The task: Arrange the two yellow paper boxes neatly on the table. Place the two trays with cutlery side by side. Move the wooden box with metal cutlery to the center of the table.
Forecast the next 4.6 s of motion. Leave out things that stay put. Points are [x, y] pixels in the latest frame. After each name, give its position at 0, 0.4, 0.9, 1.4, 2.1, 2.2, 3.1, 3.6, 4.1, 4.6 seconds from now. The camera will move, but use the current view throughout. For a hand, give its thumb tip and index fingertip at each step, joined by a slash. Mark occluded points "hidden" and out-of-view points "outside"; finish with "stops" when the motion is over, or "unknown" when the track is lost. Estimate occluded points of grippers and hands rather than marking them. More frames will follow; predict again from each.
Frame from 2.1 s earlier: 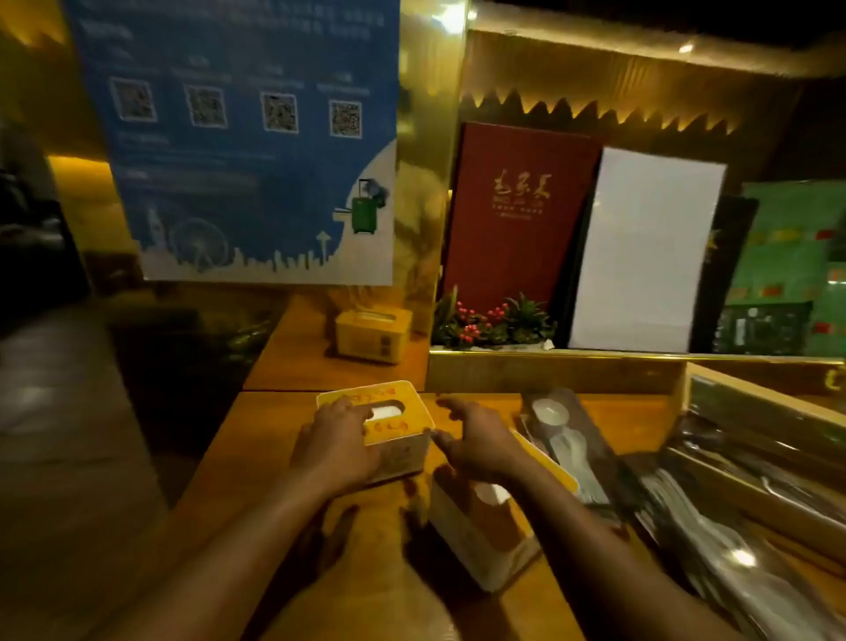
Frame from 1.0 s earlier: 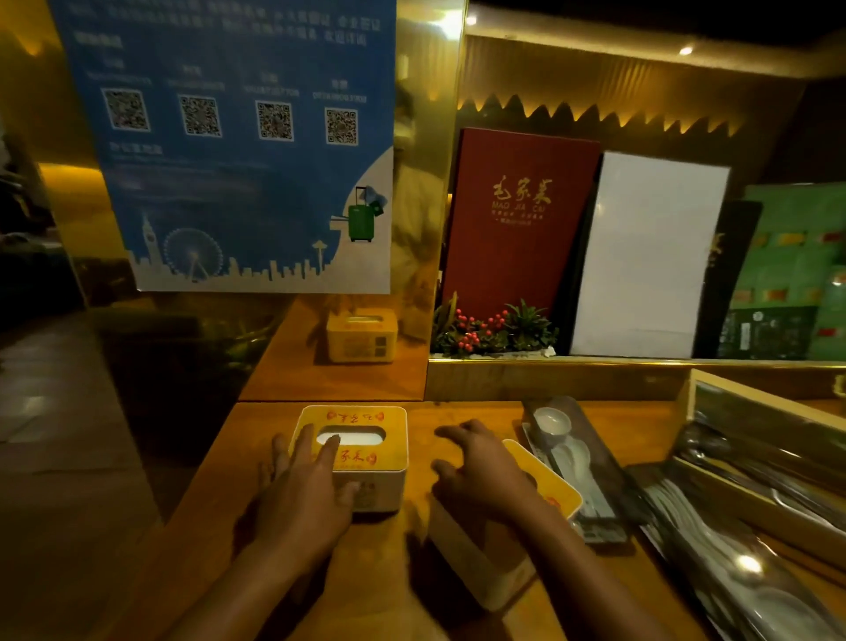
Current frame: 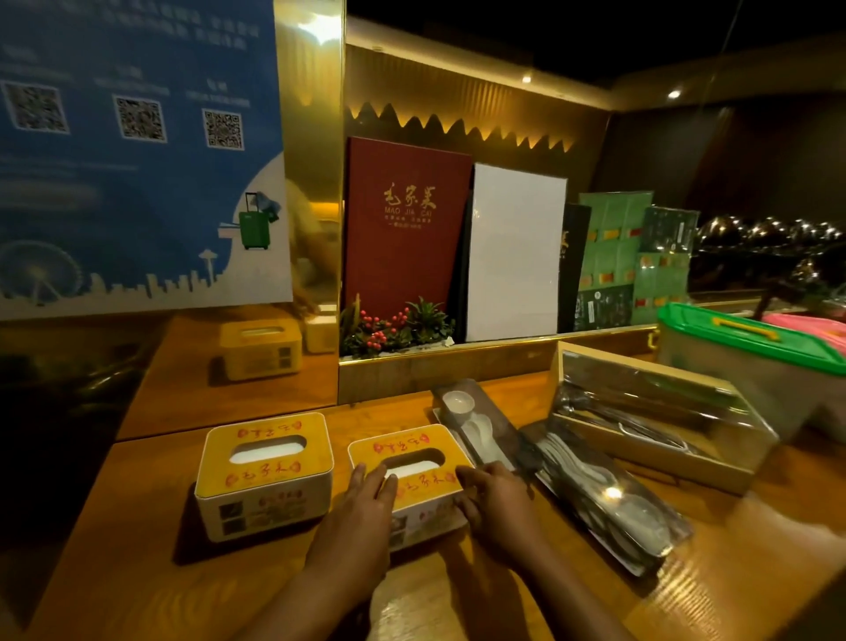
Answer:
yellow-topped tissue box: [411, 482] [413, 478] [389, 486] stops
dark tray with white spoons and small cup: [476, 430] [483, 433] [502, 440] [511, 461] [499, 466] stops
dark tray with white spoons and ladle: [605, 493] [605, 493] [605, 493] [592, 475] [584, 454] [582, 450] [654, 442] stops
wooden box with metal cutlery: [654, 416] [654, 416] [654, 416] [654, 416] [654, 416] [654, 416] [658, 419] [661, 413] [660, 416] [672, 422]
left hand: [390, 523]/[396, 461] [446, 500]/[442, 446] [526, 498]/[513, 445] [535, 583]/[511, 520] [627, 528]/[598, 469] [615, 530]/[589, 466] [618, 386]/[581, 376] [664, 410]/[626, 399] [660, 412]/[618, 406] [664, 420]/[623, 403]
right hand: [460, 489]/[456, 458] [502, 489]/[506, 435] [514, 517]/[499, 480] [620, 533]/[585, 459] [610, 508]/[591, 456] [600, 511]/[580, 462] [761, 423]/[741, 401] [739, 396]/[731, 377] [750, 403]/[738, 382] [780, 406]/[764, 389]

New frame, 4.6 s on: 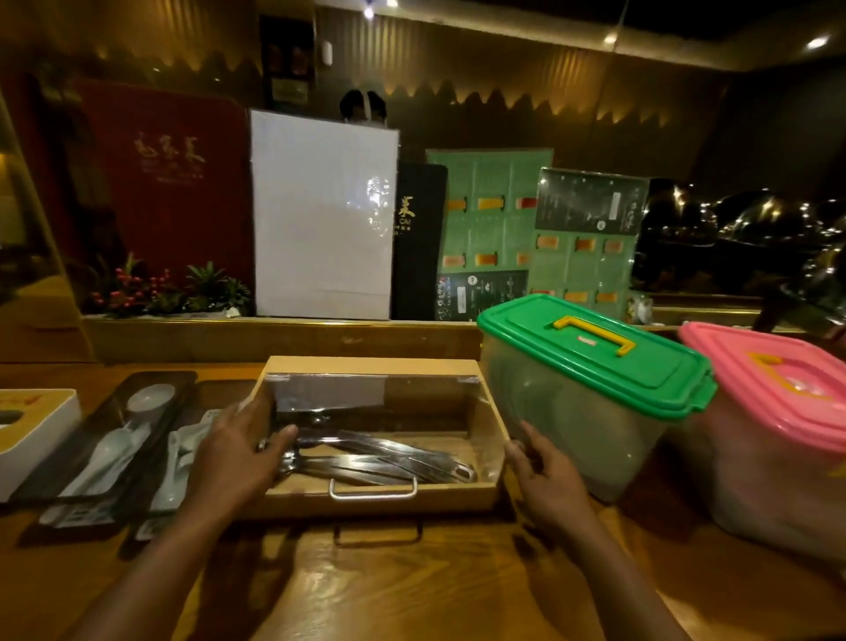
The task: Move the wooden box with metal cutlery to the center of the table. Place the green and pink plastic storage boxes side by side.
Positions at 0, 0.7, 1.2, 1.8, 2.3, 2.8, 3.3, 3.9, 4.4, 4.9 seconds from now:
green-lidded plastic storage box: [588, 390] [568, 388] [559, 384] [548, 393] [558, 393] [520, 393] stops
pink-lidded plastic storage box: [767, 423] [767, 423] [767, 423] [767, 423] [775, 430] [711, 431] [705, 400] [709, 381] [712, 375] [768, 373]
left hand: [293, 429]/[265, 399] [654, 396]/[584, 361] [566, 378]/[564, 356] [545, 372]/[538, 346] [606, 355]/[579, 330] outside/[787, 376] outside/[793, 360] outside/[788, 345] outside/[769, 345] [809, 385]/[767, 344]
right hand: [509, 444]/[519, 418] [690, 429]/[682, 376] [646, 426]/[645, 386] [656, 432]/[650, 390] [807, 423]/[812, 381] outside outside outside outside [837, 396]/[820, 374]

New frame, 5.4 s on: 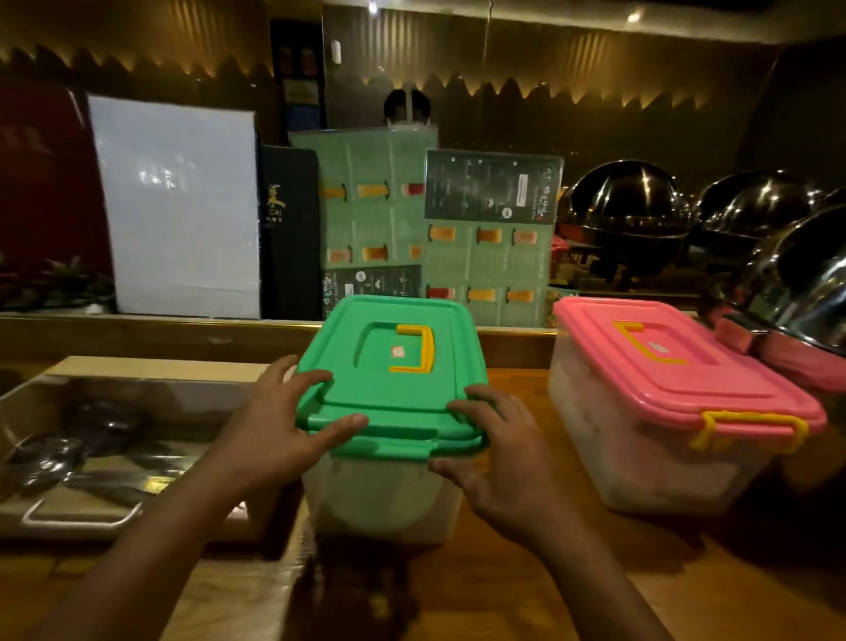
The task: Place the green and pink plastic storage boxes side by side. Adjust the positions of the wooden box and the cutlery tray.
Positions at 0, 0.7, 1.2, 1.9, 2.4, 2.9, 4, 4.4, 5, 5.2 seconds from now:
wooden box with metal cutlery: [126, 449] [126, 449] [126, 449] [126, 449] [126, 449] [126, 449] [224, 439] [288, 431] [307, 431] [314, 430]
green-lidded plastic storage box: [393, 403] [457, 406] [508, 400] [513, 392] stops
left hand: [364, 422]/[336, 371] [459, 460]/[404, 361] [541, 444]/[468, 356] [533, 444]/[464, 357] [513, 452]/[466, 362] [145, 433]/[150, 374] [119, 466]/[123, 391] [204, 456]/[199, 391] [231, 451]/[217, 389] [234, 451]/[220, 389]
right hand: [432, 463]/[451, 410] [550, 461]/[544, 415] [606, 446]/[610, 400] [602, 444]/[607, 398] [613, 452]/[613, 401] [243, 454]/[269, 410] [312, 462]/[343, 424] [382, 465]/[411, 431] [410, 459]/[430, 432] [415, 484]/[435, 440]

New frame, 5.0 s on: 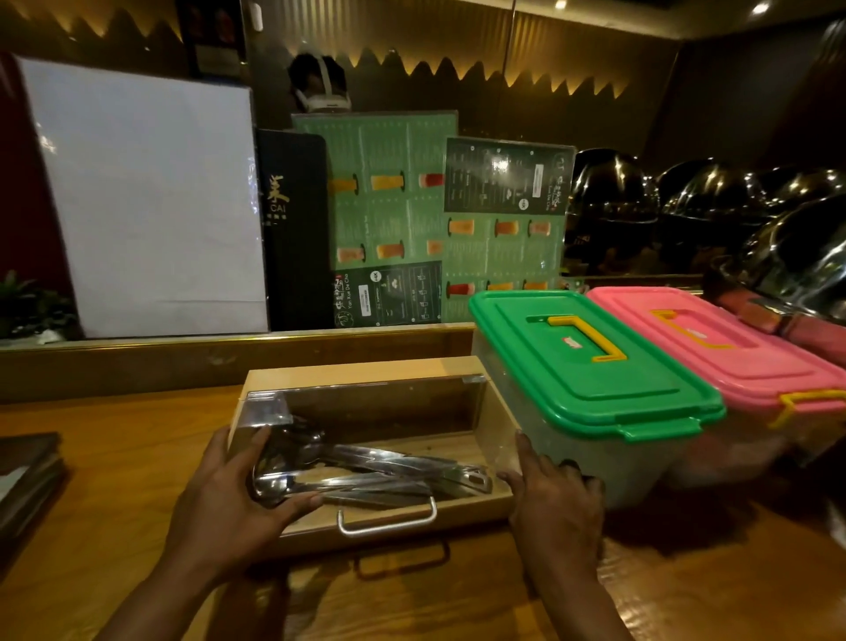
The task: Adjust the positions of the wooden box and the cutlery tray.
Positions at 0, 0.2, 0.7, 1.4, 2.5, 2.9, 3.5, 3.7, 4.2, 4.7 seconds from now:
dark tray with white spoons and ladle: [24, 486] [24, 486] [24, 486] [24, 486] outside [71, 555] [174, 514] [183, 510] [171, 511] [179, 504]
wooden box with metal cutlery: [370, 456] [376, 453] [384, 453] [403, 451] [419, 446] stops
left hand: [322, 499]/[270, 425] [327, 499]/[275, 425] [327, 500]/[274, 423] [270, 516]/[233, 433] outside [101, 537]/[64, 475] [182, 494]/[175, 462] [189, 491]/[182, 457] [163, 478]/[148, 451] outside
right hand: [509, 476]/[521, 443] [513, 499]/[525, 451] [508, 466]/[526, 428] [475, 500]/[485, 453] outside outside/[131, 584] outside/[206, 565] outside/[211, 559] [112, 613]/[183, 525] outside

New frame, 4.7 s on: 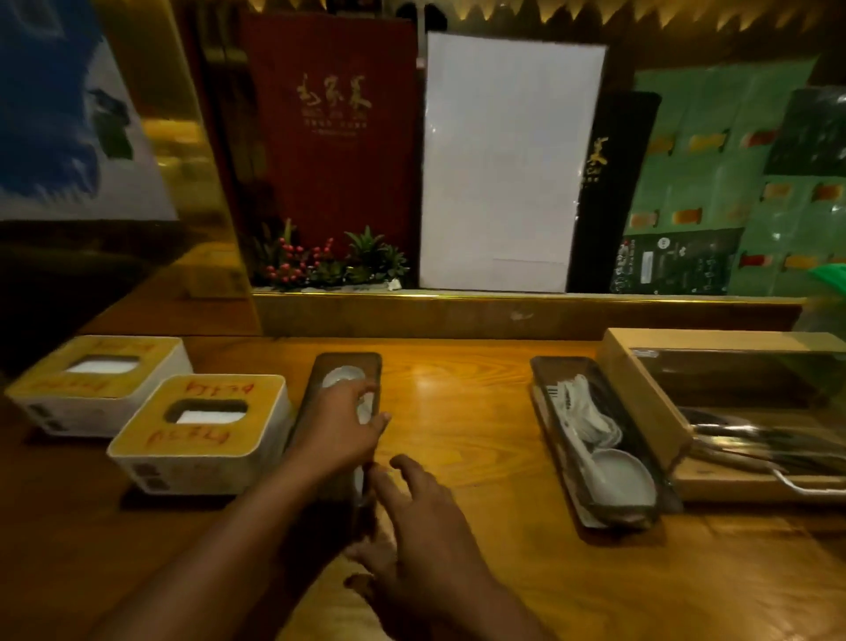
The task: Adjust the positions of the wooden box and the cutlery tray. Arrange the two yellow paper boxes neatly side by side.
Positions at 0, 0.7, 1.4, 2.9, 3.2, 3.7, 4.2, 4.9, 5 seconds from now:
yellow-topped tissue box: [205, 432] [205, 432] [205, 432] [205, 432] [246, 429] [386, 403] [418, 389] stops
dark tray with white spoons and small cup: [338, 423] [431, 448] [508, 440] [514, 438] stops
left hand: [390, 412]/[377, 382] [428, 441]/[413, 390] [507, 433]/[495, 394] [234, 416]/[239, 381] [206, 450]/[206, 380] [355, 429]/[335, 367] [383, 414]/[375, 348] [379, 415]/[370, 349] [371, 413]/[359, 340]
right hand: [351, 545]/[370, 452] [464, 531]/[467, 472] [532, 554]/[540, 488] [226, 480]/[251, 407] [252, 456]/[271, 411] [415, 421]/[424, 382] [443, 408]/[463, 373] [440, 412]/[460, 373] [434, 413]/[455, 370]

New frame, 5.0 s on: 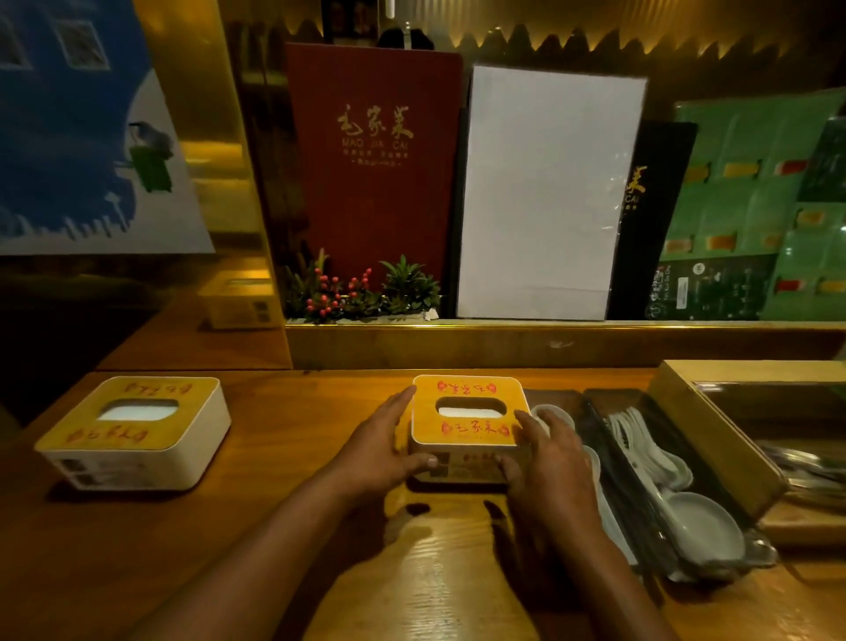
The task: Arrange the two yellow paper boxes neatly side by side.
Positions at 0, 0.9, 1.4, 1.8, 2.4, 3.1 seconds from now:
yellow-topped tissue box: [136, 431] [170, 434] [320, 433] [348, 427] stops
left hand: [432, 459]/[413, 378] [148, 453]/[139, 383] [289, 466]/[275, 398] [323, 462]/[302, 395] [332, 456]/[310, 391] [330, 457]/[308, 390]
right hand: [500, 457]/[518, 409] [186, 467]/[208, 418] [349, 475]/[363, 441] [381, 460]/[394, 430] [385, 462]/[401, 429] [386, 457]/[402, 429]

